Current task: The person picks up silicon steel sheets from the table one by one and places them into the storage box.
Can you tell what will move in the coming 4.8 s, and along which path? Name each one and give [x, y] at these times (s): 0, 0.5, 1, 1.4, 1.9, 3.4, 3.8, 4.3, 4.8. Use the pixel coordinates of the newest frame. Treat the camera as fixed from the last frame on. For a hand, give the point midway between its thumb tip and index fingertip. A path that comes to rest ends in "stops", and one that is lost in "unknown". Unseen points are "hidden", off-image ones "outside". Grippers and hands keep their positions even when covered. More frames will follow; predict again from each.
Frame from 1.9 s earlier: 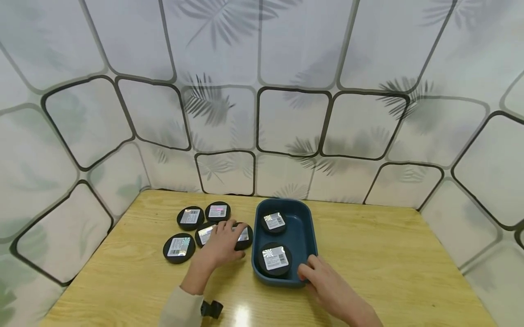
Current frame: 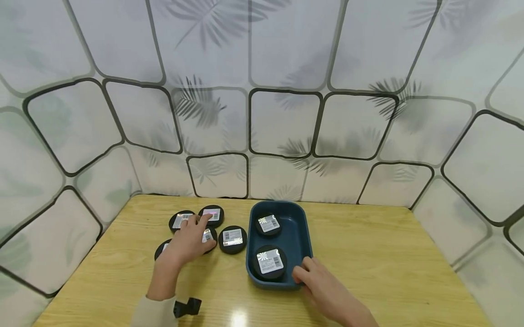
black disc with label: [232, 239] [232, 239] [232, 239] [232, 239] [235, 237] [234, 232] [235, 227] [233, 224] [242, 216]
left hand: [212, 228] [222, 232] [237, 239] [239, 240] [235, 240] [238, 229] [239, 225] [236, 221] [245, 214]

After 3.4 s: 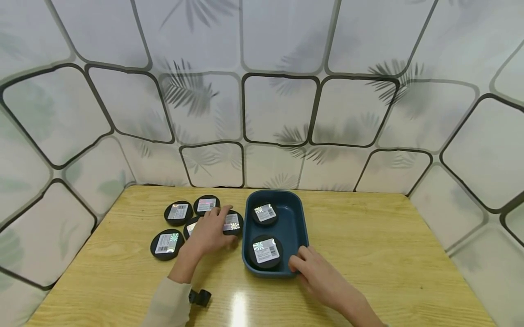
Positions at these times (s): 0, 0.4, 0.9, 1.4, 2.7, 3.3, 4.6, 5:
black disc with label: [230, 223] [231, 219] [229, 216] [238, 208] [264, 206] stops
left hand: [234, 220] [234, 216] [232, 213] [241, 205] [268, 205] [270, 208] [270, 208] [264, 201]

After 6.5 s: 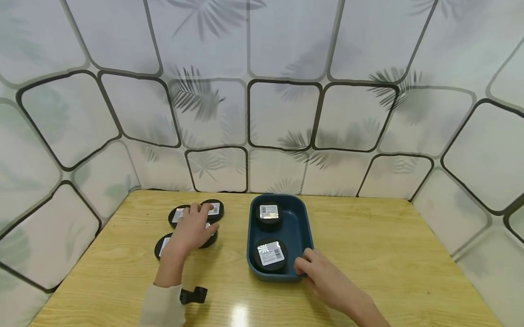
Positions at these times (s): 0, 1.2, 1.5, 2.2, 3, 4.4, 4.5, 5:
left hand: [215, 215] [211, 219] [209, 227] [208, 238] [207, 230] [207, 231] [208, 231] [214, 232]

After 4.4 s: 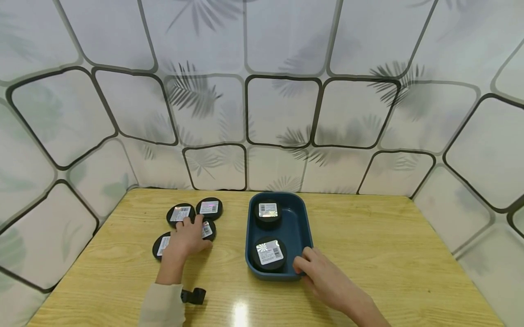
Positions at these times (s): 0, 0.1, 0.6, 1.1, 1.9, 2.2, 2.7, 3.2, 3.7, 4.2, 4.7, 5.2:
black disc with label: [201, 231] [201, 231] [207, 232] [216, 231] [223, 230] [224, 231] [224, 232] [227, 222] [235, 213] [249, 206] [266, 206] [269, 207]
left hand: [206, 230] [206, 230] [212, 231] [221, 229] [228, 228] [229, 229] [229, 229] [231, 219] [238, 210] [253, 203] [270, 204] [272, 207]

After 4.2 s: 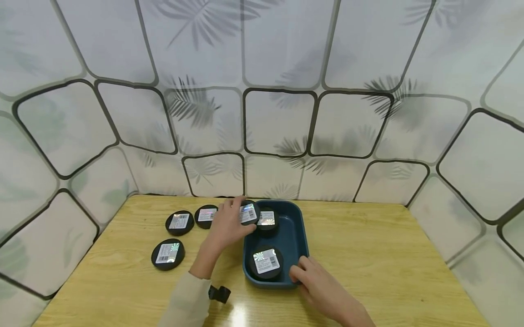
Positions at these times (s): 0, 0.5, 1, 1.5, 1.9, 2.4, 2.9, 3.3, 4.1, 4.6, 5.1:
black disc with label: [246, 213] [263, 213] stops
left hand: [250, 211] [267, 211] [269, 214] [265, 215] [250, 218] [241, 223] [240, 223] [226, 219] [184, 232] [174, 250] [176, 249]

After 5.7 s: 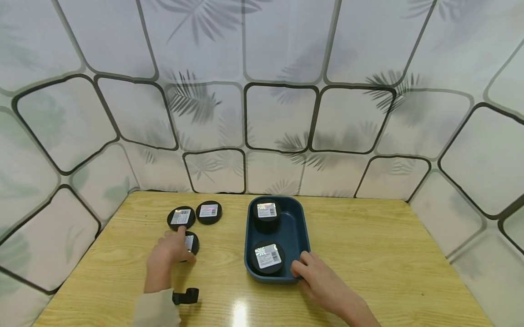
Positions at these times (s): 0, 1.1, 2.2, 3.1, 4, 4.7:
black disc with label: [184, 245] [202, 243] [216, 226] [260, 218] [288, 229] [291, 234]
left hand: [190, 243] [208, 241] [222, 223] [266, 216] [294, 223] [295, 231]

